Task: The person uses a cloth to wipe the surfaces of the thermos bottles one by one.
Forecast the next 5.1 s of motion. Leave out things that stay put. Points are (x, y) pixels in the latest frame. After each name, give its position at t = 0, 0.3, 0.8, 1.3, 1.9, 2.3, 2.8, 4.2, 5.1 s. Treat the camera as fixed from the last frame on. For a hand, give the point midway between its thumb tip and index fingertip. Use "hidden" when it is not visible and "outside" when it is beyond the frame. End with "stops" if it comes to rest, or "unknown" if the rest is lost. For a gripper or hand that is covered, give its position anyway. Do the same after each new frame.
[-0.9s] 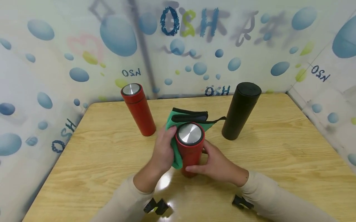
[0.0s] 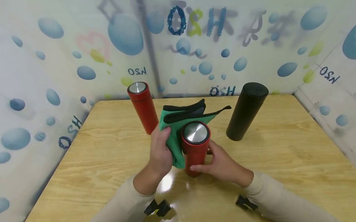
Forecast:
left hand: (173, 123) (179, 126) (177, 126) (182, 124) (180, 127) (180, 127) (181, 125) (185, 126) (185, 126)

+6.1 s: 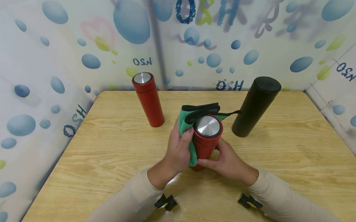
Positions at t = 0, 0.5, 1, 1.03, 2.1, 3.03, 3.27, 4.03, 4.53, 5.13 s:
green cloth with black trim: (189, 124) (189, 125) (190, 126) (190, 126) (187, 124) (195, 120) (192, 122) (195, 125) (194, 123) (196, 126)
left hand: (192, 122) (194, 121) (195, 121) (195, 121) (189, 119) (206, 133) (208, 135) (215, 144) (215, 141) (201, 125)

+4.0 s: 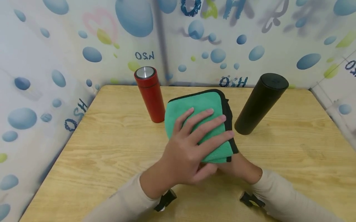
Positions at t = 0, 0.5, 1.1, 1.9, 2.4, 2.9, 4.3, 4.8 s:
green cloth with black trim: (200, 123) (198, 121) (201, 123) (192, 121) (192, 121) (193, 122) (194, 128) (192, 126)
left hand: (220, 143) (220, 140) (206, 123) (195, 111) (196, 111) (197, 112) (194, 114) (190, 111)

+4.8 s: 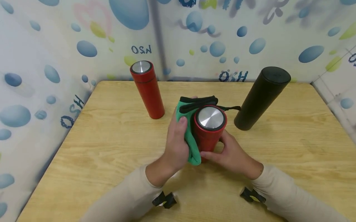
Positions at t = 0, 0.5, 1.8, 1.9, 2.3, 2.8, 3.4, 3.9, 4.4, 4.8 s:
green cloth with black trim: (190, 123) (192, 127) (188, 122) (191, 122) (195, 128) (194, 130) (196, 129) (167, 107) (182, 112) (182, 115)
red thermos with silver top: (208, 134) (208, 134) (211, 134) (214, 132) (223, 134) (226, 133) (227, 130) (204, 137) (204, 140) (210, 129)
left hand: (188, 108) (193, 112) (182, 106) (185, 107) (195, 118) (193, 118) (190, 116) (153, 92) (184, 105) (170, 100)
right hand: (199, 140) (200, 140) (201, 139) (203, 139) (211, 142) (210, 138) (211, 136) (200, 140) (199, 141) (202, 133)

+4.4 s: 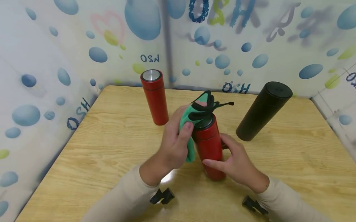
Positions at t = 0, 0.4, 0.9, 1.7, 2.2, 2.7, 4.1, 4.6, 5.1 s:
green cloth with black trim: (192, 118) (190, 122) (160, 131) (128, 140) (109, 138) (104, 134) (123, 137) (160, 131) (188, 130)
red thermos with silver top: (209, 147) (215, 137) (221, 124) (228, 113) stops
red thermos with silver top: (155, 97) (155, 97) (155, 97) (155, 97) (155, 97) (155, 97) (183, 137) (204, 152) (209, 151)
left hand: (194, 113) (180, 107) (140, 119) (103, 121) (80, 119) (74, 116) (96, 118) (139, 114) (179, 114)
right hand: (204, 148) (207, 140) (215, 125) (224, 125) (178, 123) (163, 104) (177, 137) (196, 151) (199, 151)

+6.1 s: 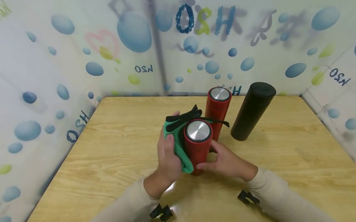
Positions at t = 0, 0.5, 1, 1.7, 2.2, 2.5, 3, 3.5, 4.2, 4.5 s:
left hand: (173, 123) (179, 125) (175, 123) (180, 124) (172, 124) (182, 126) (179, 125) (177, 125) (180, 127) (180, 126)

